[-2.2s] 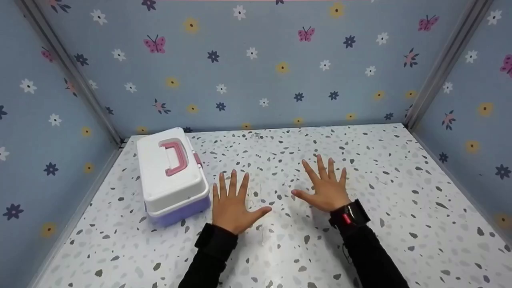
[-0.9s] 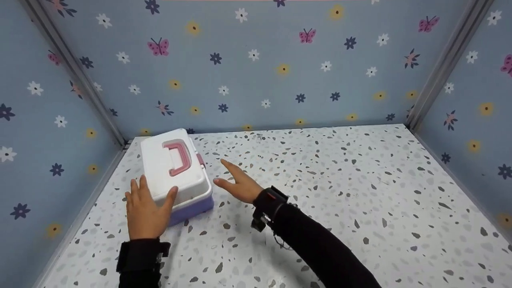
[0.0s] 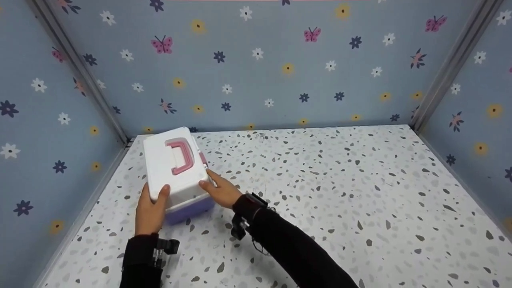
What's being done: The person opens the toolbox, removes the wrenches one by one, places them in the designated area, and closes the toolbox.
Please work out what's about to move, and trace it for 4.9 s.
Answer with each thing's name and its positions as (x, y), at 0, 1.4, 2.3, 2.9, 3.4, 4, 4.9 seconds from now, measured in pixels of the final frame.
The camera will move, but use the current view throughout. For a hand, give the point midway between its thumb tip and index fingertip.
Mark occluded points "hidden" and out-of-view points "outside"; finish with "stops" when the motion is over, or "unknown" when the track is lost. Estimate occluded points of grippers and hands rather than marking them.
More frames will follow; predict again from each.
white and purple toolbox: (178, 174) (211, 174) (248, 176) (270, 182) (285, 190) stops
left hand: (156, 177) (185, 176) (222, 178) (245, 185) (259, 192) (258, 190) (305, 204)
right hand: (199, 170) (230, 173) (266, 183) (290, 196) (306, 207) (311, 203) (309, 179)

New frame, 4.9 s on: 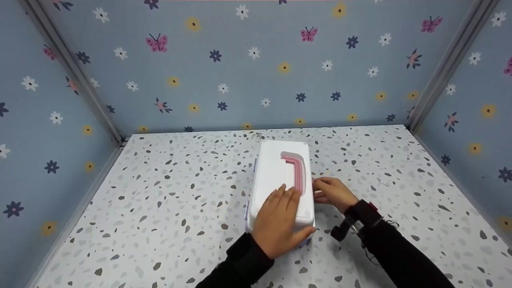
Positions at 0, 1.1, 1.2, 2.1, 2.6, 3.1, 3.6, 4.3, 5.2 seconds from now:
right hand: (306, 179) (306, 183) (307, 182) (306, 179) (316, 180) (311, 189) (304, 190) (307, 184) (305, 183)

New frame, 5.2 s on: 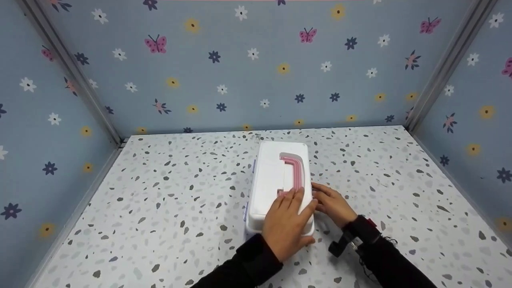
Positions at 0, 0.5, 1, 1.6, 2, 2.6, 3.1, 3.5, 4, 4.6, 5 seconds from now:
white and purple toolbox: (281, 190) (280, 189) (277, 186) (275, 184) (274, 186) (259, 187) (253, 190) (250, 191) stops
left hand: (309, 216) (307, 207) (298, 197) (281, 187) (249, 175) (199, 170) (183, 179) (182, 194) (187, 203) (184, 206) (171, 182)

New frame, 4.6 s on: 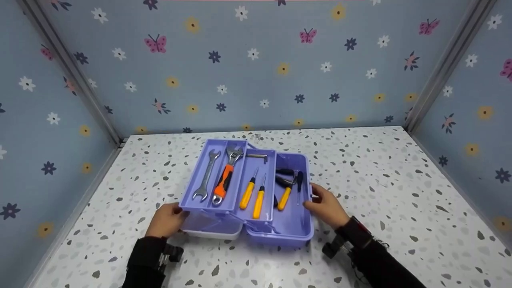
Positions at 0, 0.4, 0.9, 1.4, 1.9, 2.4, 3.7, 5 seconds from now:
silver open-ended wrench: (207, 175) (207, 175) (207, 175) (208, 172) (208, 173) (210, 172) (198, 160) (280, 187)
left hand: (184, 206) (171, 182) (192, 151) (200, 171) (201, 179) (201, 179) (193, 163) (269, 193)
right hand: (299, 189) (299, 189) (299, 189) (299, 189) (299, 189) (299, 189) (305, 183) (267, 192)

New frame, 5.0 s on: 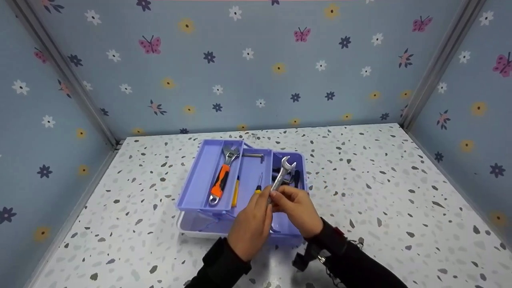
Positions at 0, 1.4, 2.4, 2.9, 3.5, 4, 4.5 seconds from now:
silver open-ended wrench: (275, 186) (335, 155) (340, 176) (334, 183) stops
left hand: (265, 192) (179, 178) (181, 183) stops
right hand: (263, 192) (328, 155) (332, 175) (329, 183) (329, 188) stops

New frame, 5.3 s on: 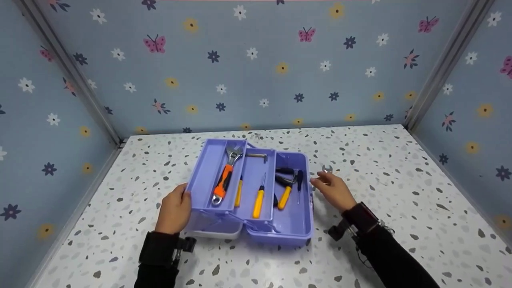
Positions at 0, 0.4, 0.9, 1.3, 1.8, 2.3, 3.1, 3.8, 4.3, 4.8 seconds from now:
orange-handled adjustable wrench: (226, 175) (226, 175) (226, 175) (226, 175) (227, 172) (228, 171) (226, 169) (220, 162) (218, 152) (248, 163)
left hand: (184, 184) (184, 183) (184, 178) (196, 158) (224, 160) (221, 178) (221, 174) (217, 163) (213, 149) (238, 166)
right hand: (309, 172) (299, 184) (299, 185) (299, 186) (299, 186) (299, 186) (299, 185) (299, 186) (300, 183) (297, 164)

